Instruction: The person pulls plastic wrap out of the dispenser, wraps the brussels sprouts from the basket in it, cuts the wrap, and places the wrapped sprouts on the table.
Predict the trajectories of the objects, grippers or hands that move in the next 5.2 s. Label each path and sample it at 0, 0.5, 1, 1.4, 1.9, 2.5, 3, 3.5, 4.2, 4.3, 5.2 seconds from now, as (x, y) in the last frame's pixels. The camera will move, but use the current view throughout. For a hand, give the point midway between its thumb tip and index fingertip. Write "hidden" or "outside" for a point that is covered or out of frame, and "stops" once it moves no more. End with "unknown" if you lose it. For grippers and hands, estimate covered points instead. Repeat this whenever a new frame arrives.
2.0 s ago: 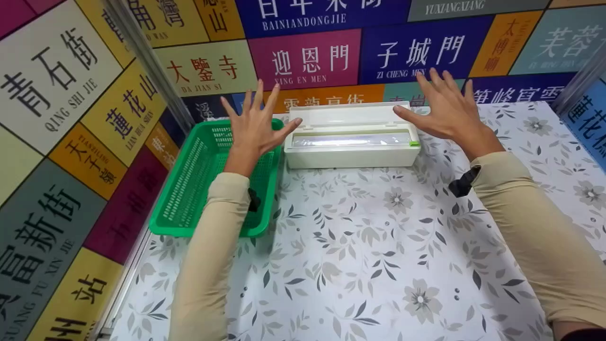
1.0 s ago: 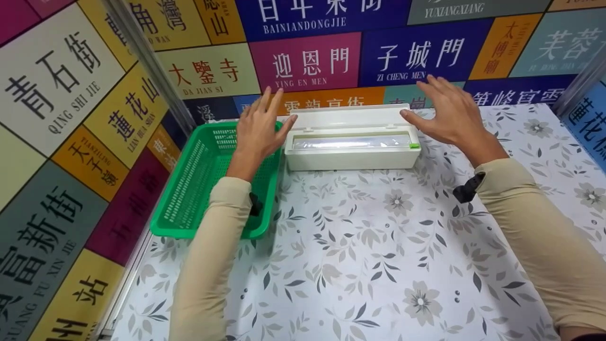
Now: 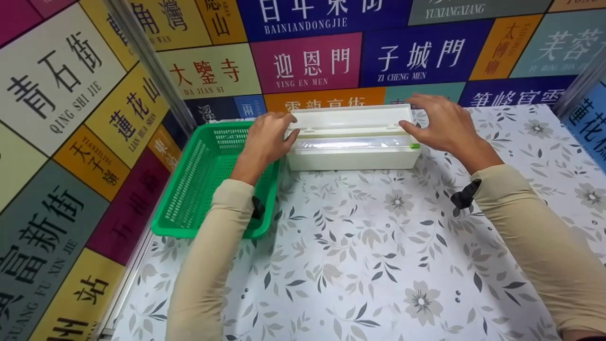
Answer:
clear plastic wrap sheet: (350, 145) (350, 145) (350, 145) (352, 144) (353, 143) (354, 141) (354, 140) (354, 138) (354, 136) stops
left hand: (304, 122) (313, 134) (311, 141) (307, 141) (306, 141) (307, 139) (307, 140) (307, 134) (303, 127) (302, 126) (300, 123)
right hand: (408, 108) (404, 124) (407, 135) (408, 138) (409, 138) (410, 133) (410, 131) (411, 128) (412, 123) (413, 122) (417, 116)

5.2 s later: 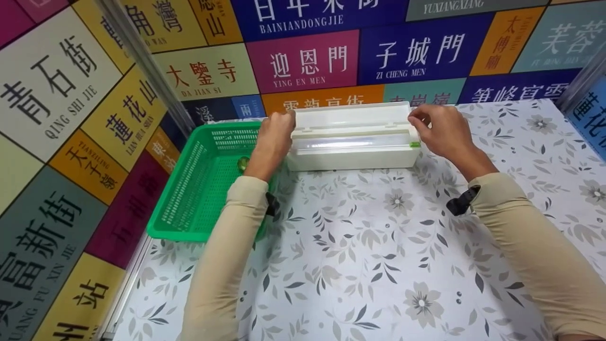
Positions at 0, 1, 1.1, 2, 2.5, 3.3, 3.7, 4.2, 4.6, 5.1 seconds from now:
clear plastic wrap sheet: (351, 131) (351, 129) (352, 129) (351, 127) (351, 125) (352, 121) (352, 120) stops
left hand: (297, 123) (298, 117) (298, 117) (297, 116) (295, 109) (294, 100) (292, 98) (289, 96) (286, 96) (284, 96)
right hand: (416, 114) (418, 109) (418, 108) (420, 103) (422, 99) (428, 90) (430, 87) (433, 83) (433, 82) (438, 81)

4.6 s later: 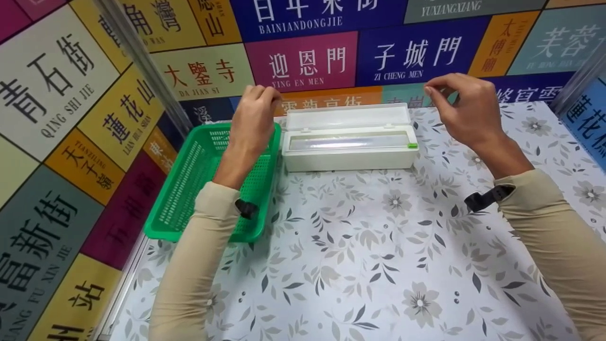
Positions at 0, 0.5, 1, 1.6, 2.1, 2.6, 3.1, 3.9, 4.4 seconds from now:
clear plastic wrap sheet: (352, 117) (352, 117) (354, 116) (355, 119) (355, 133) (354, 160) (354, 179) (353, 188) (353, 190)
left hand: (285, 96) (284, 96) (282, 93) (276, 99) (278, 127) (284, 172) (294, 199) (293, 218) (295, 219)
right hand: (432, 83) (436, 83) (444, 82) (449, 91) (451, 120) (446, 168) (434, 200) (420, 224) (417, 229)

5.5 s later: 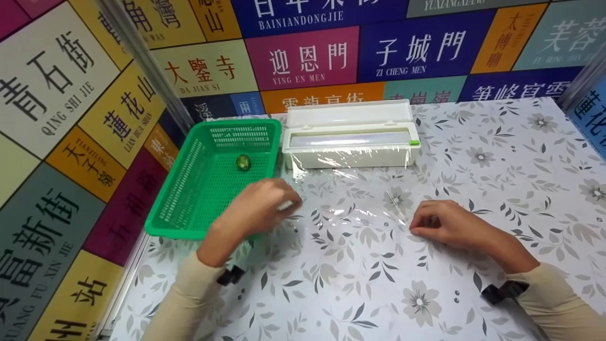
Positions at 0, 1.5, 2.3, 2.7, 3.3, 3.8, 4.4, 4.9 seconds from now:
brussels sprout: (243, 163) (243, 163) (244, 162) (243, 162) (241, 153) (254, 136) (291, 137) (319, 152)
left hand: (302, 201) (254, 150) (249, 157) (250, 159) (252, 153) (264, 134) (302, 134) (328, 149)

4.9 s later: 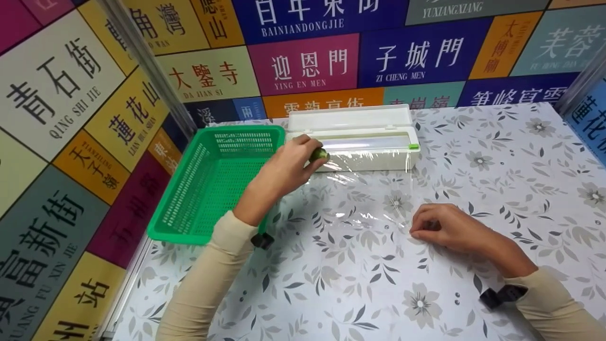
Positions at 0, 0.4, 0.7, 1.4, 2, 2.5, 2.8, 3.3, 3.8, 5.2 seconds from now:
brussels sprout: (320, 155) (332, 166) (338, 174) (350, 198) (351, 203) stops
left hand: (329, 152) (342, 163) (348, 171) (359, 197) (359, 203) (360, 204) (359, 203) (333, 210) (315, 215) (307, 206)
right hand: (419, 232) (419, 232) (419, 231) (418, 232) (418, 232) (418, 232) (418, 232) (418, 232) (418, 232) (420, 219)

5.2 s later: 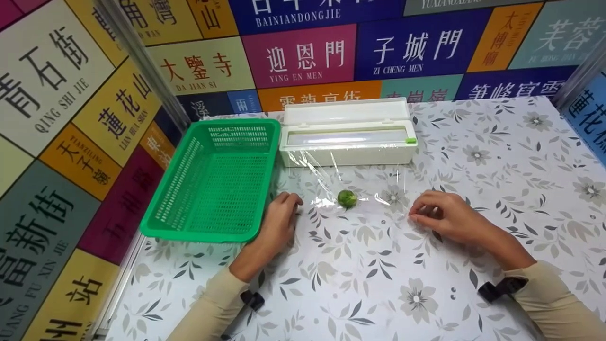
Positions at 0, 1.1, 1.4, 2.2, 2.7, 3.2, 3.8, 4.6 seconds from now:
left hand: (303, 201) (304, 185) (305, 184) (305, 187) (307, 186) (353, 194) (354, 191) (352, 186)
right hand: (416, 214) (412, 188) (412, 189) (410, 190) (413, 177) (384, 187) (362, 193) (359, 189)

